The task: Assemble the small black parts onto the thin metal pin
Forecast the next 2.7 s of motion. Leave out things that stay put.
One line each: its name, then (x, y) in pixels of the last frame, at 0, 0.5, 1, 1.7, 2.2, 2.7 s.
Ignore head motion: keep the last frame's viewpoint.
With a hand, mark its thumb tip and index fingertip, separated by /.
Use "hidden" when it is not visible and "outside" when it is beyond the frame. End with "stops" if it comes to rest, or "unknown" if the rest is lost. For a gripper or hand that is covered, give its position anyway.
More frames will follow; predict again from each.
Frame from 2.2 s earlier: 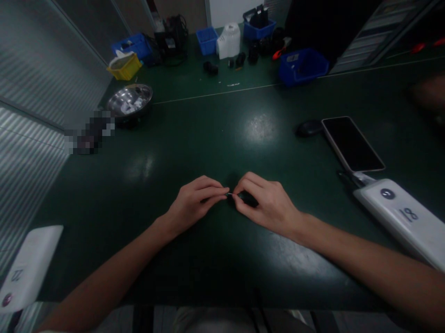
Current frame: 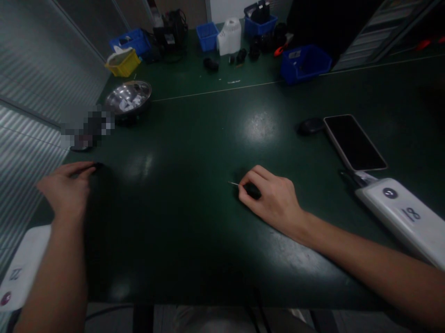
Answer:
small black part with green insert: (92, 167) (92, 169) (92, 167) (218, 188) stops
left hand: (96, 167)/(93, 163) (94, 168)/(93, 168) (98, 169)/(93, 166) (224, 193)/(229, 190) (219, 190)/(225, 181) (219, 192)/(227, 184)

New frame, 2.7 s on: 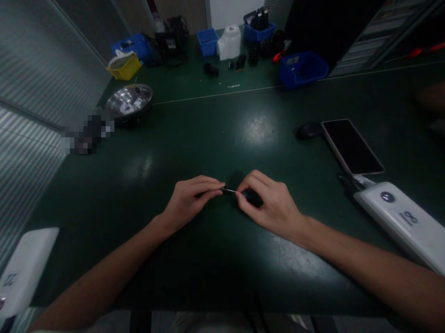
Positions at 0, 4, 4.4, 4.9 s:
small black part with green insert: (216, 191) (222, 193) (223, 194) (173, 165)
left hand: (219, 195)/(227, 187) (212, 208)/(213, 186) (224, 204)/(232, 196) (175, 172)/(181, 160)
right hand: (240, 194)/(240, 194) (243, 189)/(243, 189) (243, 186)/(245, 188) (245, 186)/(246, 187)

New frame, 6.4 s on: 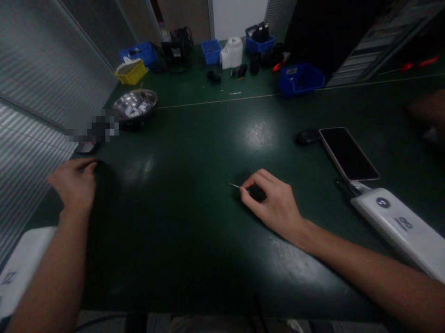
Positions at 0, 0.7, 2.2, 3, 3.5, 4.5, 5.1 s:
black-handled tool with thin metal pin: (252, 191) (252, 192) (249, 199) (245, 204) (247, 199) (249, 197) (249, 197)
small black part with green insert: (93, 166) (92, 167) (216, 194) (221, 201) (218, 198) (212, 185) (89, 171)
left hand: (97, 164)/(95, 160) (95, 165)/(92, 163) (221, 198)/(227, 191) (224, 203)/(232, 197) (217, 202)/(232, 191) (210, 190)/(217, 180) (94, 171)/(91, 166)
right hand: (244, 189)/(245, 190) (244, 189)/(245, 190) (240, 197)/(242, 197) (236, 203)/(235, 202) (239, 199)/(238, 198) (242, 194)/(244, 194) (241, 194)/(244, 194)

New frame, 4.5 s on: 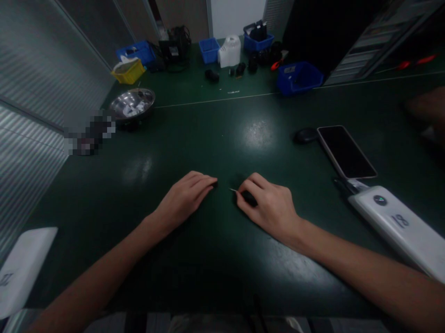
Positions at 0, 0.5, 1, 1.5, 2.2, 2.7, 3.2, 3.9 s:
small black part with green insert: (210, 185) (86, 172) (85, 172) (84, 172) (84, 172) (85, 173) (83, 171) (196, 186)
left hand: (208, 190)/(215, 180) (91, 171)/(88, 167) unknown

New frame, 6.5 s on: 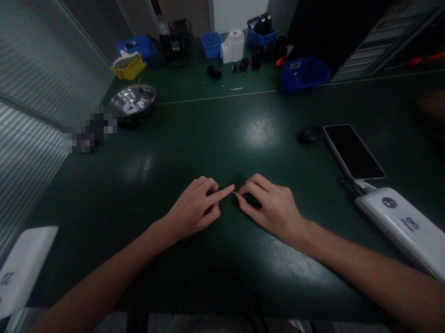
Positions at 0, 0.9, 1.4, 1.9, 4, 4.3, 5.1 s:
small black part with green insert: (220, 195) (145, 160) (88, 167) hidden (97, 167) (181, 184) (219, 192)
left hand: (218, 204)/(235, 186) (149, 166)/(151, 155) (96, 167)/(91, 161) unknown

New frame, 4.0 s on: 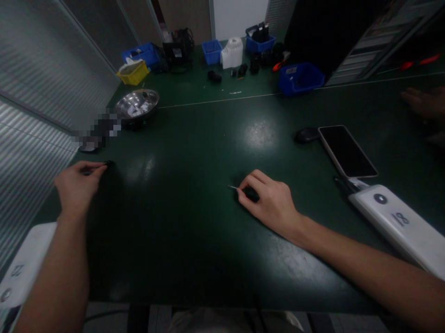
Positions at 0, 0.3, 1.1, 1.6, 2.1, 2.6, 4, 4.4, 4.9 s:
small black part with green insert: (102, 166) (182, 182) (218, 189) (218, 189) (218, 190) (219, 195) (171, 168) (97, 167) (98, 167)
left hand: (108, 167)/(103, 165) (184, 185)/(185, 181) (222, 194)/(228, 186) (221, 193)/(227, 186) (221, 194)/(228, 188) (223, 197)/(232, 191) (171, 173)/(176, 163) (103, 166)/(100, 163) (103, 165)/(100, 162)

